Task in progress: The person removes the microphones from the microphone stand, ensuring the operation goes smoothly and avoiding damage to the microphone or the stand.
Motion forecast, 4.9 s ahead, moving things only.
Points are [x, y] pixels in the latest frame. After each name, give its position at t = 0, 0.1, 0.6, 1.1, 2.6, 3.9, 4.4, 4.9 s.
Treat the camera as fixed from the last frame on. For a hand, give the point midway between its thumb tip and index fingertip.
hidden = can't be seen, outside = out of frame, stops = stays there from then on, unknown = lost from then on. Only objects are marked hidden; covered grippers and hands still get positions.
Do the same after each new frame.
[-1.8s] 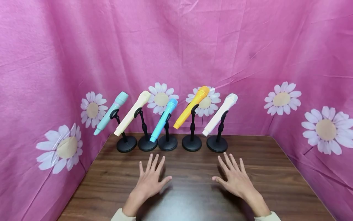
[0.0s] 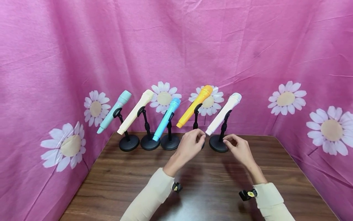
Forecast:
white microphone: [224, 114] [224, 114] [224, 114] [224, 114] [223, 118] [202, 130] [195, 136] [193, 139]
black microphone stand: [222, 134] [222, 134] [222, 134] [222, 134] [221, 139] [204, 158] [197, 163] [195, 166]
left hand: [209, 137] [211, 135] [218, 123] [222, 120] [220, 125] [195, 138] [188, 143] [186, 146]
right hand: [229, 141] [230, 139] [233, 130] [232, 125] [227, 132] [208, 150] [201, 157] [198, 159]

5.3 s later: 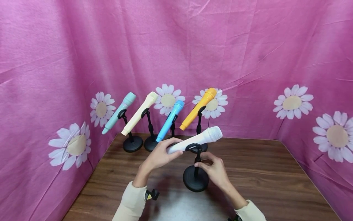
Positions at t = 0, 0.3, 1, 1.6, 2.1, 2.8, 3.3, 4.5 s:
white microphone: [194, 141] [194, 141] [195, 141] [195, 141] [193, 141] [190, 144] [189, 146] [188, 147]
left hand: [187, 149] [187, 149] [198, 145] [198, 145] [196, 146] [194, 149] [196, 152] [193, 144]

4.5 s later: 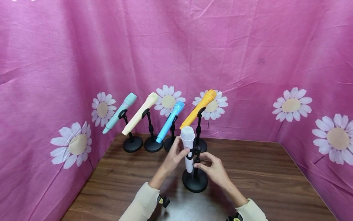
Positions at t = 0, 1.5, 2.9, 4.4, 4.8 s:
left hand: [193, 145] [196, 139] [197, 138] [197, 134] [197, 133]

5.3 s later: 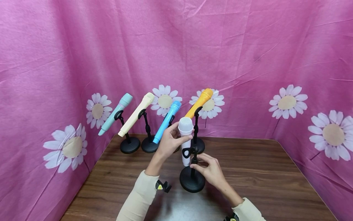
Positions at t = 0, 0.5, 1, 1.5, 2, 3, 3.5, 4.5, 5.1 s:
white microphone: [186, 141] [186, 137] [186, 133] [187, 129] [187, 125] [178, 111] [166, 112] [150, 131] [141, 149]
left hand: [194, 130] [194, 127] [194, 121] [196, 116] [196, 111] [185, 94] [173, 97] [161, 118] [151, 135]

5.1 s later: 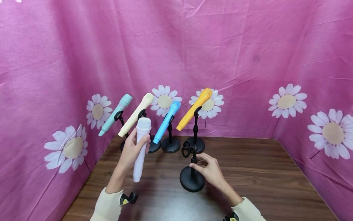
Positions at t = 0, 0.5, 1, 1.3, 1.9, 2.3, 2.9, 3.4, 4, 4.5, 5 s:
white microphone: [141, 149] [135, 163] [131, 173] [128, 174] [125, 178] [125, 180] stops
left hand: [151, 135] [147, 146] [142, 155] [139, 158] [134, 162] [133, 166] [133, 165] [134, 160] [157, 147] [187, 145] [194, 148]

